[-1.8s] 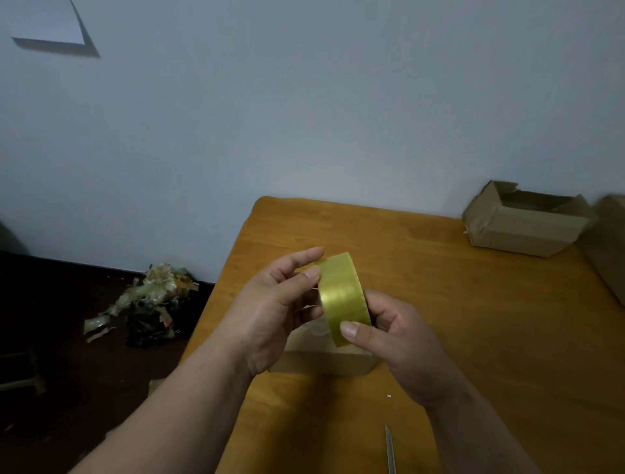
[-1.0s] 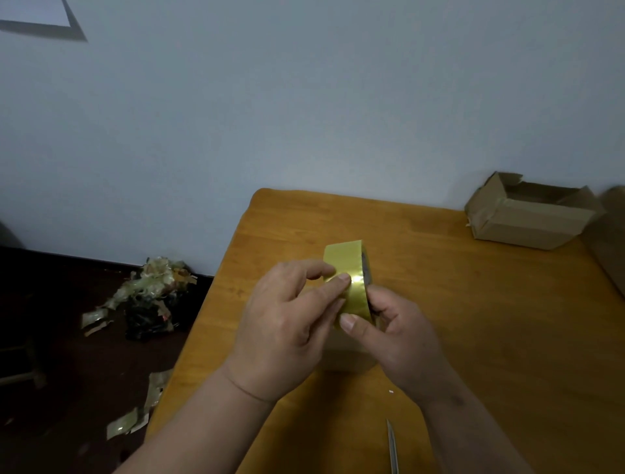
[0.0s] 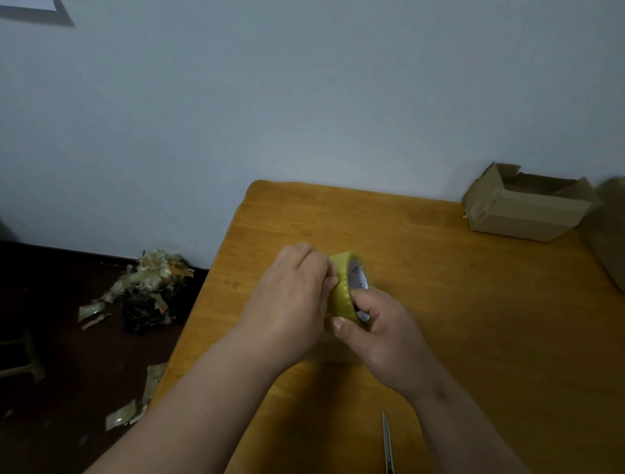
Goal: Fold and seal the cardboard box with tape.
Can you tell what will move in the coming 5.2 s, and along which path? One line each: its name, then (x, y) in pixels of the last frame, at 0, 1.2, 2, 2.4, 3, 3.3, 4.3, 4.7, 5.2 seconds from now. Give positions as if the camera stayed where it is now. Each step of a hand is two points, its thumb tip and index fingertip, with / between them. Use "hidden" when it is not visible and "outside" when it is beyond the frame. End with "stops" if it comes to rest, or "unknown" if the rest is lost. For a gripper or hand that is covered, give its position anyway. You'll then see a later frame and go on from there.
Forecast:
yellowish packing tape roll: (348, 287) (349, 278) (347, 273) (355, 279) (353, 280) (352, 279) (343, 316) (334, 314) (334, 322)
left hand: (333, 274)/(333, 283) (333, 285)/(342, 270) (326, 274)/(331, 264) (327, 266)/(327, 276) (315, 268)/(322, 281) (340, 280)/(339, 260) (335, 270)/(329, 278) (247, 216)/(253, 226) (198, 228)/(199, 235)
right hand: (333, 318)/(343, 326) (335, 306)/(343, 316) (331, 300)/(339, 315) (336, 310)/(343, 319) (333, 305)/(350, 318) (335, 300)/(345, 317) (325, 301)/(325, 315) (324, 321)/(341, 328) (347, 344)/(327, 306)

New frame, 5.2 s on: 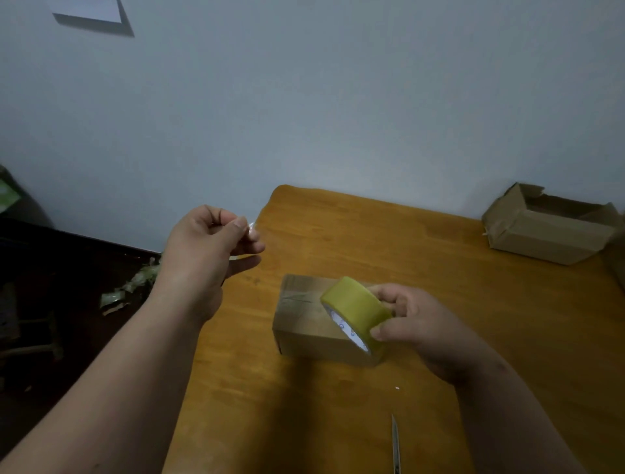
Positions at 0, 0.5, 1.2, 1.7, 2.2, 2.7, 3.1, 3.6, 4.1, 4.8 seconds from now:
yellowish packing tape roll: (356, 315) (361, 300) (347, 329) (362, 301) (341, 304) (347, 298) (333, 295) (331, 293) (331, 288) (323, 279)
left hand: (240, 219)/(241, 225) (293, 229)/(293, 214) (329, 295)/(329, 298) (312, 256)/(316, 253) (301, 238)/(306, 242) (340, 258)/(335, 230) (315, 260)/(317, 264) (297, 274)/(293, 283) (305, 262)/(317, 257) (286, 242)/(278, 252)
right hand: (369, 334)/(350, 301) (351, 299)/(362, 255) (362, 329)/(352, 279) (344, 287)/(356, 271) (349, 299)/(348, 265) (337, 280)/(344, 256) (340, 307)/(335, 275) (329, 273)/(337, 287) (338, 275)/(327, 261) (310, 279)/(335, 284)

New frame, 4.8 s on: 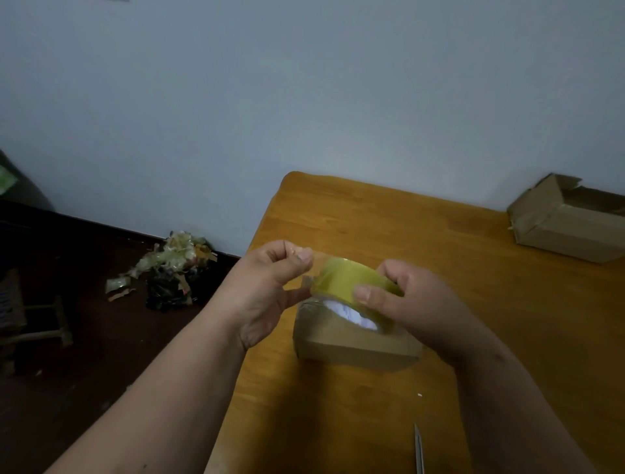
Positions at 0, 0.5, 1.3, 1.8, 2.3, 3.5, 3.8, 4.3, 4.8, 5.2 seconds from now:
yellowish packing tape roll: (356, 294) (378, 299) (377, 299) (378, 299) (382, 300) (455, 337) (445, 339) (438, 346) (494, 301) (475, 293)
small closed cardboard box: (352, 337) (352, 337) (352, 337) (352, 337) (352, 337) (374, 312) (366, 312) (347, 303) (425, 317) (389, 312)
left hand: (313, 251)/(304, 261) (279, 262)/(273, 270) (293, 297)/(286, 285) (299, 310)/(301, 307) (273, 313)/(265, 301) (362, 331)/(316, 266) (388, 351)/(366, 275) (401, 370)/(436, 289) (434, 360)/(454, 260) (380, 360)/(353, 248)
right hand: (343, 296)/(368, 298) (351, 293)/(381, 296) (365, 285)/(387, 295) (369, 284)/(383, 296) (368, 284)/(384, 294) (431, 312)/(459, 326) (432, 314)/(452, 336) (446, 331)/(438, 331) (546, 299)/(489, 278) (498, 277)/(484, 286)

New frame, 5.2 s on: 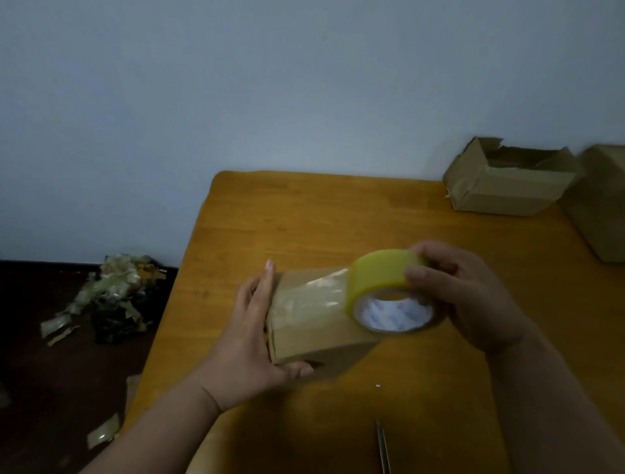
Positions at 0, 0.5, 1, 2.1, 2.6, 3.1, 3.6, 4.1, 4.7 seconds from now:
yellowish packing tape roll: (394, 291) (393, 303) (367, 318) (229, 338) (377, 310) (406, 330) (386, 341) (378, 348) (410, 317)
small closed cardboard box: (320, 321) (301, 323) (303, 329) (291, 361) (294, 346) (294, 346) (297, 345) (284, 331) (328, 331)
left hand: (316, 376)/(267, 259) (288, 381)/(245, 270) (321, 373)/(325, 263) (252, 379)/(240, 331) (256, 379)/(232, 306) (256, 378)/(231, 305) (298, 383)/(282, 322) (354, 384)/(349, 302) (358, 382)/(359, 271)
right hand: (410, 272)/(405, 279) (375, 284)/(403, 294) (348, 304)/(356, 309) (231, 324)/(254, 344) (364, 290)/(382, 304) (375, 310)/(406, 317) (361, 320)/(384, 332) (363, 333)/(368, 340) (445, 314)/(408, 299)

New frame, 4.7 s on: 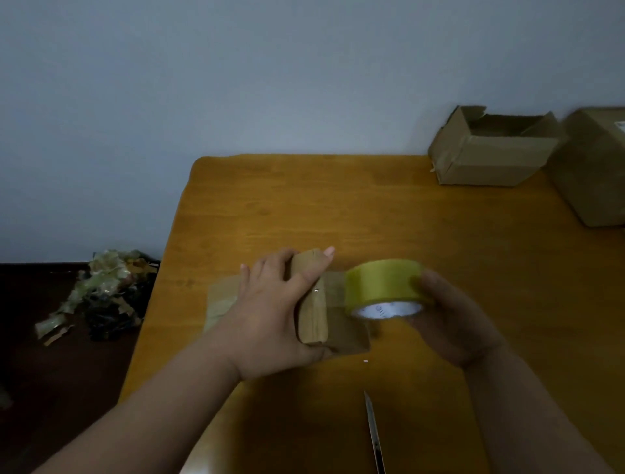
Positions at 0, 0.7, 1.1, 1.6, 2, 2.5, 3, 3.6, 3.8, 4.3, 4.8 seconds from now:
yellowish packing tape roll: (387, 289) (329, 283) (363, 300) (314, 311) (324, 309) (305, 279) (224, 301) (248, 315) (247, 316) (265, 307) (292, 275)
small closed cardboard box: (305, 308) (281, 329) (265, 330) (242, 329) (268, 327) (272, 341) (242, 350) (237, 360) (236, 366) (248, 364) (295, 342)
slim metal utility knife: (374, 435) (374, 435) (374, 435) (374, 435) (374, 435) (374, 435) (374, 435) (374, 435) (374, 435) (374, 435) (376, 452)
left hand: (336, 355)/(332, 245) (261, 389)/(233, 281) (244, 395)/(212, 292) (258, 377)/(212, 255) (293, 369)/(280, 260) (263, 372)/(233, 250) (196, 399)/(183, 300) (190, 368)/(192, 295) (211, 333)/(237, 290) (248, 310)/(252, 311) (279, 294)/(287, 288)
right hand: (419, 282)/(386, 272) (310, 259)/(337, 263) (332, 281)/(359, 287) (290, 296)/(318, 303) (311, 288)/(318, 291) (321, 268)/(318, 243) (192, 309)/(231, 282) (224, 314)/(242, 306) (231, 310)/(242, 306) (249, 289)/(255, 268) (353, 431)/(382, 415)

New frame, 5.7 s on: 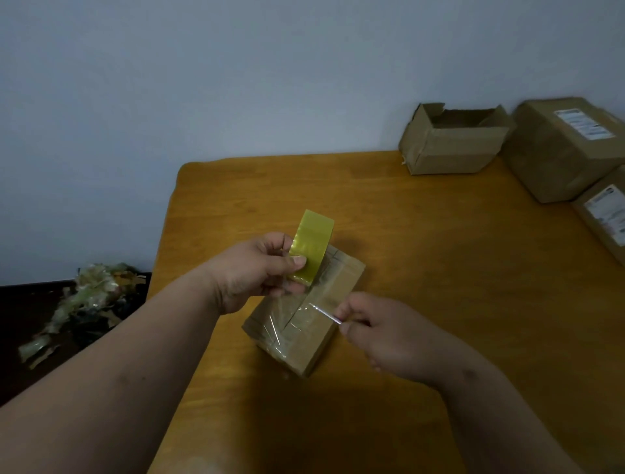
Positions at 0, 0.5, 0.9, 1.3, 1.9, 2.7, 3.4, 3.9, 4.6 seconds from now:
yellowish packing tape roll: (311, 247) (314, 245) (314, 246) (297, 235) (296, 229) (288, 225) (215, 268) (216, 334) (252, 354)
small closed cardboard box: (305, 311) (303, 307) (309, 300) (322, 283) stops
slim metal utility knife: (334, 319) (309, 314) (312, 305) (340, 301) (369, 330) (369, 346) (369, 364) stops
left hand: (308, 263)/(307, 258) (312, 262)/(304, 256) (312, 254)/(312, 249) (295, 239)/(298, 236) (296, 231)/(299, 226) (286, 227)/(290, 224) (227, 297)/(215, 271) (226, 373)/(202, 346) (210, 370)/(193, 362)
right hand: (340, 319)/(331, 321) (314, 314)/(311, 315) (313, 322)/(315, 309) (346, 306)/(346, 311) (374, 337)/(373, 335) (296, 305)/(302, 307) (313, 300)/(308, 292) (309, 300)/(307, 298) (308, 301)/(306, 296)

